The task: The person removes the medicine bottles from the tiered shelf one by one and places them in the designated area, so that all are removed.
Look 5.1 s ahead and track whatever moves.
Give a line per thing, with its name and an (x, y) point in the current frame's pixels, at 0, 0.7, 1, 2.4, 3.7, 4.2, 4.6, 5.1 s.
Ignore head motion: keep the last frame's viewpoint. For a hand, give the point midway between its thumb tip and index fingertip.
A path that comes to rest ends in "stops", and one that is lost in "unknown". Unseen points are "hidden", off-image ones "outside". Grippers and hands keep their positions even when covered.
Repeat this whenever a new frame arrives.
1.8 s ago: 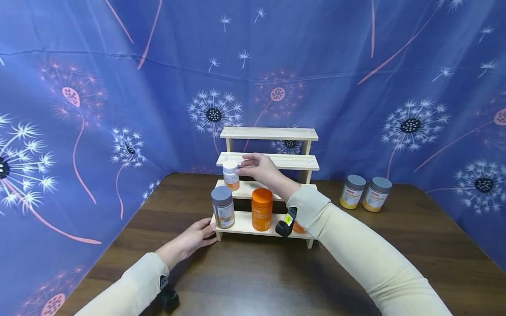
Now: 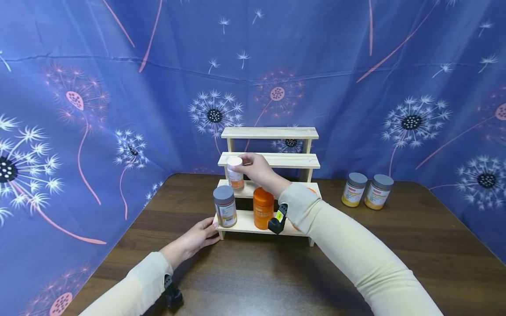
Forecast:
small white medicine bottle: (236, 173) (243, 173) (250, 171) (277, 163) (310, 166) (321, 168) (333, 168) (334, 171)
right hand: (238, 163) (246, 162) (254, 160) (285, 151) (320, 153) (331, 154) (343, 155) (345, 161)

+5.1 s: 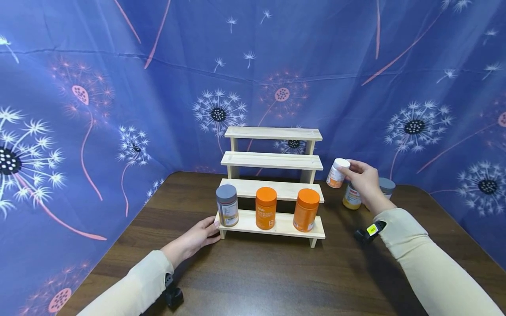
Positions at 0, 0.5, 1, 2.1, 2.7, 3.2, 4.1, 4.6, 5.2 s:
small white medicine bottle: (338, 173) (335, 180) (332, 187) (332, 194) stops
right hand: (349, 163) (345, 172) (342, 180) (343, 187) (345, 192) (348, 190) (340, 185) (317, 193) (313, 198)

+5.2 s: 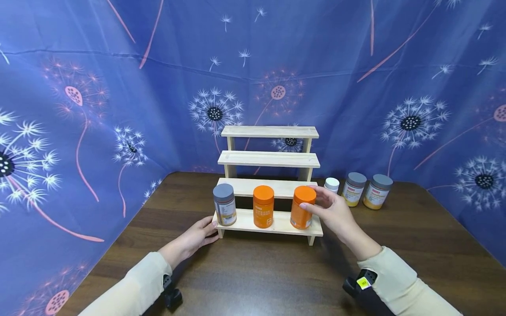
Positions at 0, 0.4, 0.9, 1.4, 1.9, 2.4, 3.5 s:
orange medicine bottle: (303, 207) (302, 208) (303, 209) (306, 209) (311, 208) (322, 208) (344, 209)
right hand: (310, 196) (310, 198) (310, 198) (314, 196) (321, 195) (333, 192) (355, 195)

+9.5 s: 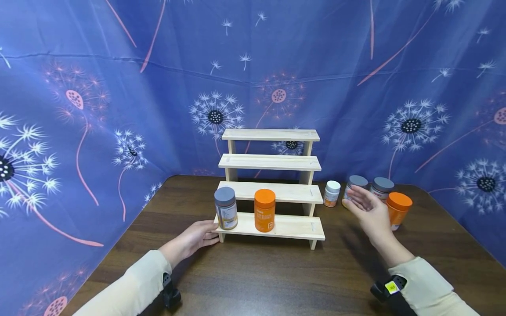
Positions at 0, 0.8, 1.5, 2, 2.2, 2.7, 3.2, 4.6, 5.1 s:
orange medicine bottle: (264, 210) (264, 210) (264, 210) (264, 210) (264, 210) (265, 210) (266, 212) (278, 223) (285, 224)
right hand: (353, 194) (332, 196) (307, 200) (288, 205) (283, 207) (269, 211) (268, 216) (281, 228) (288, 229)

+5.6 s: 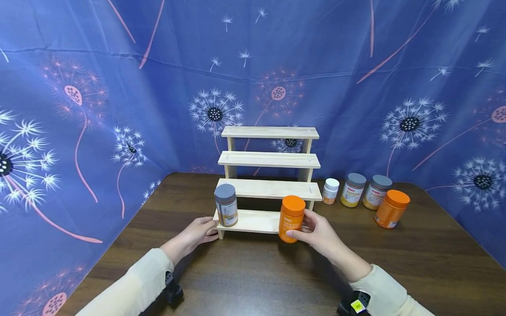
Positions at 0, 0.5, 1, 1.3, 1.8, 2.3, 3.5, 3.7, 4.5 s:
orange medicine bottle: (291, 219) (301, 213) (311, 209) (317, 209) (326, 208) (335, 207) (361, 207) (363, 207) (365, 207)
right hand: (295, 223) (304, 216) (315, 212) (321, 209) (331, 209) (341, 208) (368, 210) (371, 211) (374, 212)

